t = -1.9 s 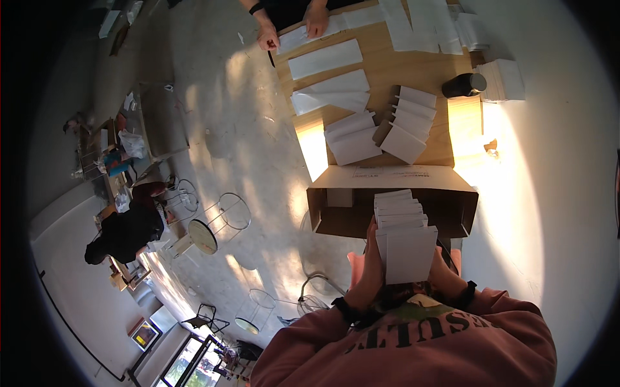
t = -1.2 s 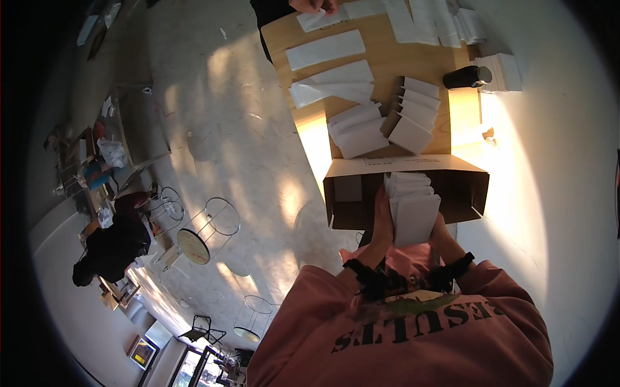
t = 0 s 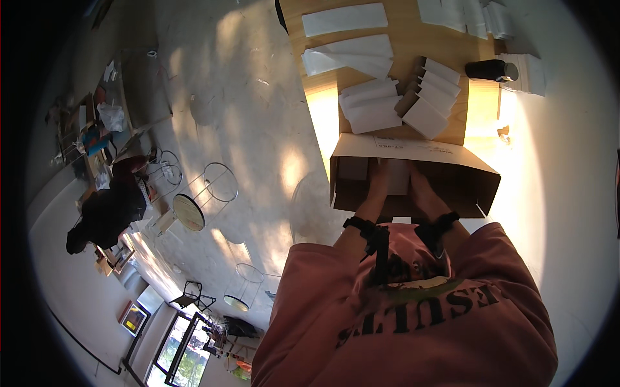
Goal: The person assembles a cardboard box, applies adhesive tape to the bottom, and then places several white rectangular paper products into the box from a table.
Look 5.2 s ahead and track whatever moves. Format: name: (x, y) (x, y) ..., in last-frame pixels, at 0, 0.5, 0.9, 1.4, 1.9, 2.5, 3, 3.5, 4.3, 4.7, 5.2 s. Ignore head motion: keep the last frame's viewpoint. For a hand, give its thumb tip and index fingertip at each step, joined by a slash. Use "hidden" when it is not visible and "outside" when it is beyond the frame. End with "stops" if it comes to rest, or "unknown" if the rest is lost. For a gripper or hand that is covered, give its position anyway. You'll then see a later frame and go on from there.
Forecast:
stack of white paper boxes: (526, 74) (526, 74) (526, 74) (526, 74) (526, 74) (526, 74) (526, 74) (526, 74) (525, 79) (527, 82) (530, 90)
small white paper box: hidden hidden hidden hidden hidden (493, 104) (502, 118) (531, 76) (530, 80) (533, 83) (540, 92)
left hand: (386, 157)/(384, 156) (365, 157)/(362, 154) (366, 164)/(363, 161) (377, 161)/(368, 153) (404, 184)/(400, 182) (524, 122)/(518, 110) (506, 94)/(496, 85) (501, 75)/(491, 77) (501, 75)/(498, 80) (502, 76)/(502, 82) (504, 79)/(502, 82)
right hand: (408, 160)/(397, 160) (409, 170)/(409, 152) (393, 175)/(393, 159) (391, 161)/(387, 151) (464, 189)/(450, 188) (487, 117)/(504, 116) (505, 129)/(507, 128) (537, 96)/(547, 89) (534, 92)/(542, 84) (537, 96)/(545, 88) (537, 106)/(545, 98)

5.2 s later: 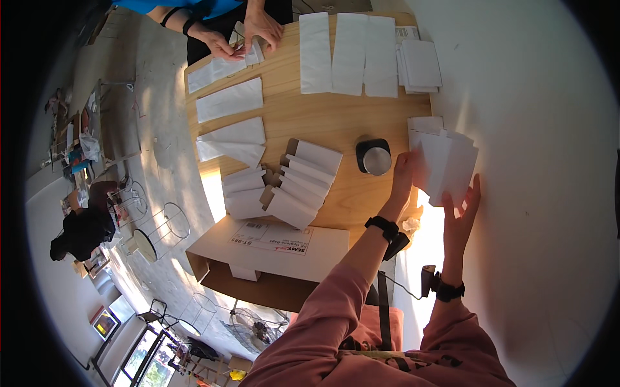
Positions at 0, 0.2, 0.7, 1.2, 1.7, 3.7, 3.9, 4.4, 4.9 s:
stack of white paper boxes: (447, 167) (449, 196) (464, 331) (260, 353) (206, 332) (195, 297) stops
small stack of white paper boxes: hidden hidden hidden hidden hidden (233, 258) (239, 263) (261, 261) (226, 266)
left hand: (412, 152)/(415, 153) (430, 160)/(434, 165) (455, 319)/(434, 269) (252, 352)/(245, 309) (197, 337)/(204, 294) (185, 304)/(199, 286) stops
right hand: (446, 195)/(469, 178) (433, 233)/(466, 218) (431, 357)/(479, 310) (285, 384)/(290, 344) (228, 359)/(235, 334) (229, 274)/(241, 251) (236, 279)/(249, 254) (263, 273)/(275, 261) (230, 275)/(238, 267)

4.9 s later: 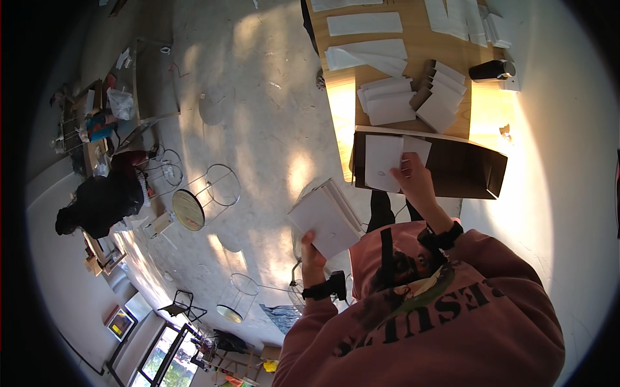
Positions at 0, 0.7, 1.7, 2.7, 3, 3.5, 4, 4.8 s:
small stack of white paper boxes: (385, 162) (369, 152) (366, 152) (368, 151) hidden hidden hidden hidden
small white paper box: hidden (415, 160) (415, 160) (411, 162) (389, 163) (371, 155) stops
right hand: (393, 170)/(401, 160) (379, 161)/(384, 151) (378, 159)/(380, 146) (416, 166)/(421, 158) (398, 167)/(403, 160) (378, 159)/(391, 148) (373, 168)/(366, 147) (368, 165)/(358, 153)

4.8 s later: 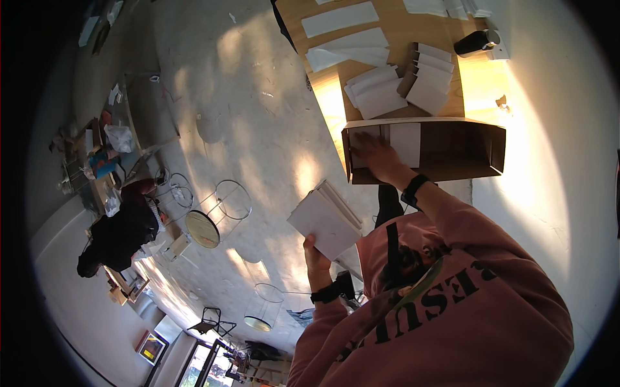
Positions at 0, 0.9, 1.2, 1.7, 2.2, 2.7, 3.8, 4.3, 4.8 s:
stack of white paper boxes: (325, 221) (338, 215) (340, 211) (341, 207) (343, 216) (438, 186) (431, 144) (425, 147) (430, 138)
left hand: (309, 236)/(317, 216) (321, 232)/(330, 213) (323, 227)/(330, 209) (324, 224)/(332, 206) (341, 243)/(329, 208) (429, 205)/(403, 160) (406, 180)/(385, 150) (373, 148)/(351, 143) (373, 144)/(352, 142)
right hand: (366, 159)/(354, 149) (401, 153)/(411, 134) (402, 157)/(413, 133) (407, 150)/(419, 131) (367, 182)/(357, 160) (451, 192)/(436, 160) (434, 138)/(430, 128) (428, 144)/(424, 140) (418, 160)/(413, 150)

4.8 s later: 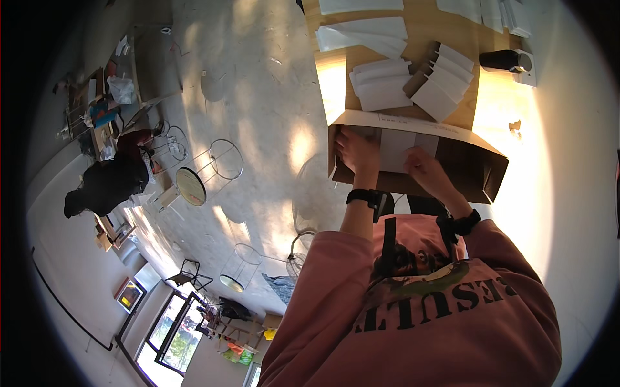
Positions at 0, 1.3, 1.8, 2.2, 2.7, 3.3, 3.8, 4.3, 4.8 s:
small white paper box: hidden (361, 143) (380, 162) (417, 154) (412, 164) (403, 156) (411, 158) (420, 159) (414, 161)
small white paper box: hidden hidden hidden hidden hidden (366, 142) (372, 160) (364, 144) (360, 140)
left hand: (366, 138)/(345, 132) (363, 150)/(353, 146) (368, 168)/(366, 158) (362, 145)/(353, 141) (367, 141)/(349, 135) (360, 144)/(344, 142) (363, 171)/(355, 165) (356, 148)/(351, 144) (366, 154)/(363, 133)
right hand: (408, 168)/(406, 156) (397, 162)/(395, 153) (393, 176)/(394, 153) (424, 157)/(423, 145) (419, 168)/(417, 153) (410, 155)/(409, 146) (418, 159)/(417, 150) (427, 163)/(427, 151) (422, 166)/(422, 152)

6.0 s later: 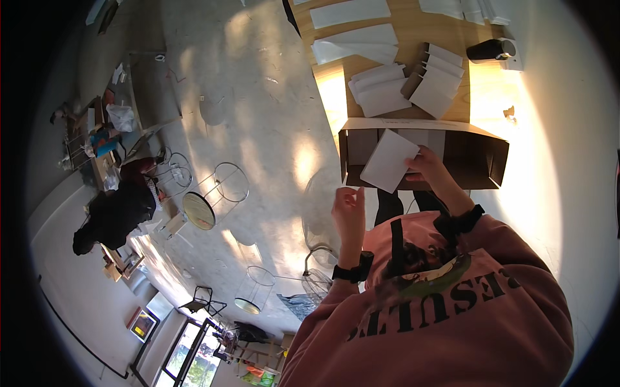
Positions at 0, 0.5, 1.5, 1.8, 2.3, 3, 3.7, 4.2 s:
small white paper box: (389, 161) (367, 150) (353, 149) (353, 149) (353, 149) (353, 149) hidden hidden
small white paper box: hidden (414, 145) (413, 151) (384, 151) (383, 150) (381, 155) (357, 151) (358, 151)
left hand: (362, 192)/(351, 191) (355, 187)/(344, 174) (351, 185)/(335, 173) (351, 186)/(336, 172) (353, 184)/(340, 171) (352, 185)/(340, 171) (353, 185)/(339, 171) (349, 186)/(333, 171)
right hand: (407, 159)/(406, 152) (375, 144)/(380, 138) (413, 149)/(425, 140) (383, 152)/(399, 143) (385, 152)/(407, 142) (390, 155)/(397, 148) (362, 162)/(374, 140) (435, 146)/(445, 136)

